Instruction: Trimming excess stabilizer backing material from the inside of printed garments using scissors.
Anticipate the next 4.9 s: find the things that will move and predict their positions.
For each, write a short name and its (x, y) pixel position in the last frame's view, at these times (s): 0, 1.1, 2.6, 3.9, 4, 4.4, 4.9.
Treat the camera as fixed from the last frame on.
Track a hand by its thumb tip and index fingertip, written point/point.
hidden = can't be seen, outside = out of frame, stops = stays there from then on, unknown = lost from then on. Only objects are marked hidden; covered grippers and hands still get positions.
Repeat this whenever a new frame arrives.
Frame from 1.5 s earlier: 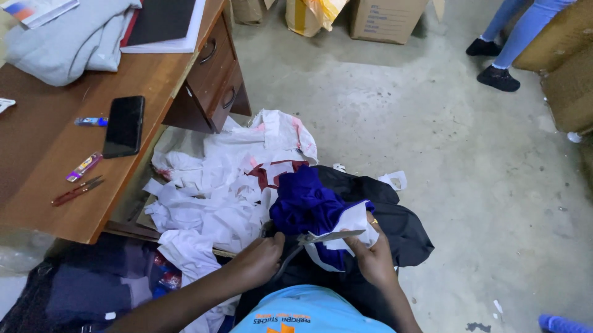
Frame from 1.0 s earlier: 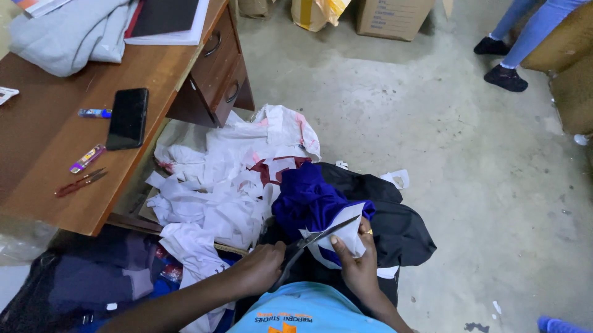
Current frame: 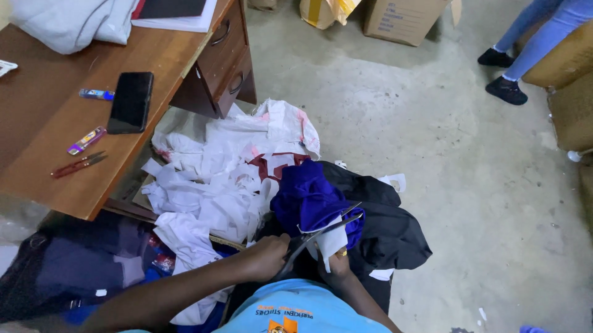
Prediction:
large black-handled scissors: (308, 240) (279, 176) (221, 242) (313, 173) (330, 191) (328, 185) (323, 189)
royal blue garment: (310, 200) (336, 201) (236, 270) stops
black garment with white trim: (387, 224) (387, 224) (352, 227) (370, 211) (365, 213) stops
white stabilizer backing sheet: hidden hidden hidden (362, 218) (362, 218) (360, 232) (347, 227)
left hand: (289, 265)/(287, 257) (295, 204)/(288, 192) (216, 275)/(220, 262) (334, 206)/(326, 189) (348, 219)/(333, 192) (337, 218)/(331, 207) (333, 216)/(328, 206)
right hand: (328, 250)/(332, 239) (324, 215)/(328, 204) (367, 282)/(357, 243) (383, 215)/(375, 221) (377, 217)/(371, 225) (398, 212)/(400, 212) (347, 231)/(360, 208)

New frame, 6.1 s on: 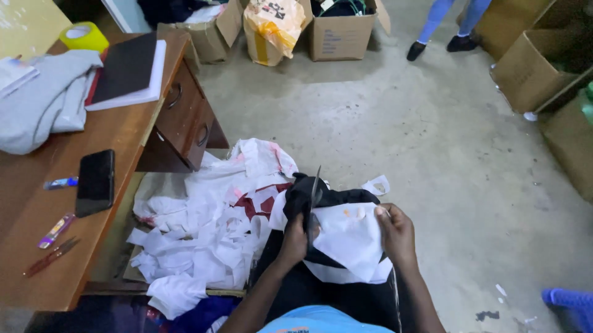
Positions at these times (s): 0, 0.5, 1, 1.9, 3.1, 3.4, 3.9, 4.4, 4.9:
large black-handled scissors: (312, 202) (284, 185) (287, 202) (318, 263) (318, 260) (319, 250) (301, 248) (293, 266) (304, 268)
black garment with white trim: (332, 211) (344, 223) (339, 228) (329, 215) (323, 217) (322, 215) (319, 215) (321, 219) (318, 222)
white stabilizer backing sheet: (348, 236) (336, 223) (346, 229) (361, 221) (344, 236) (341, 238) (344, 235) (359, 246) (348, 252)
left hand: (315, 221)/(307, 210) (307, 214)/(309, 205) (303, 226)/(308, 232) (304, 300)/(299, 297) (321, 286)/(316, 287) (320, 277)/(317, 270) (275, 260)/(277, 252) (267, 290)/(271, 279) (276, 293)/(282, 286)
right hand: (377, 211)/(373, 215) (338, 262)/(349, 227) (356, 231)/(351, 236) (362, 234)/(351, 230) (343, 258)/(343, 273) (341, 260)/(342, 274) (369, 231)/(347, 224) (366, 236)/(360, 226) (355, 244)/(350, 229)

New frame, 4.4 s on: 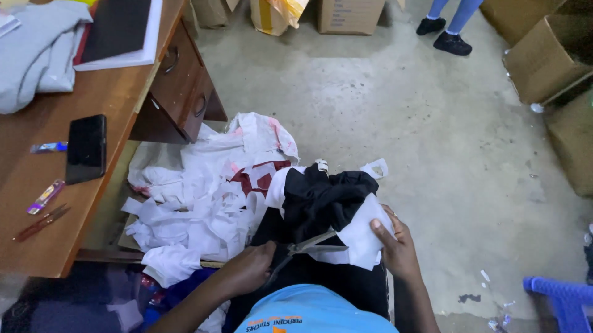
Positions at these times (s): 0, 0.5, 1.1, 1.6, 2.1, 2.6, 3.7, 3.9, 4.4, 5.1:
large black-handled scissors: (294, 249) (306, 251) (306, 251) (308, 251) (310, 247) (296, 190) (311, 207) (284, 180) (296, 260) (293, 259)
black garment with white trim: (324, 203) (321, 207) (320, 207) (318, 210) (318, 208) (335, 216) (336, 210) (333, 209) (319, 210) (319, 208)
white stabilizer backing sheet: (363, 233) (352, 239) (348, 243) (333, 254) (331, 251) (337, 264) (321, 244) (328, 230) (358, 218) (351, 216)
left hand: (268, 272)/(272, 262) (277, 275)/(283, 269) (280, 278)/(285, 271) (286, 279)/(290, 273) (296, 278)/(295, 271) (290, 212)/(280, 200) (319, 222)/(312, 211) (300, 198)/(292, 194) (275, 288)/(270, 287) (275, 289)/(271, 282)
right hand: (371, 222)/(364, 211) (359, 231)/(354, 215) (352, 239)/(342, 230) (338, 249)/(332, 234) (337, 249)/(338, 241) (323, 236)/(331, 251) (312, 242)/(321, 247) (322, 236)/(323, 236) (351, 209)/(356, 231) (344, 214)/(370, 234)

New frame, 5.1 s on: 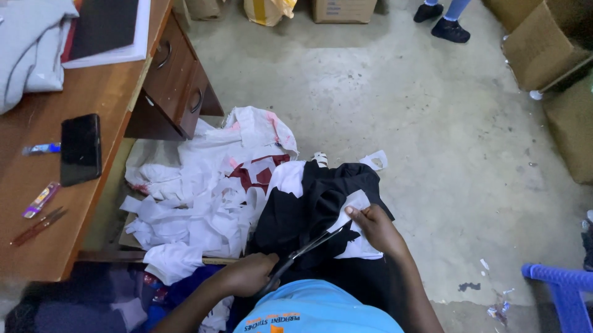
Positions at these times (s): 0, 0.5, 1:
large black-handled scissors: (295, 255) (302, 246) (304, 247)
left hand: (277, 285)/(273, 278) (284, 270)/(284, 268) (281, 267)/(283, 268)

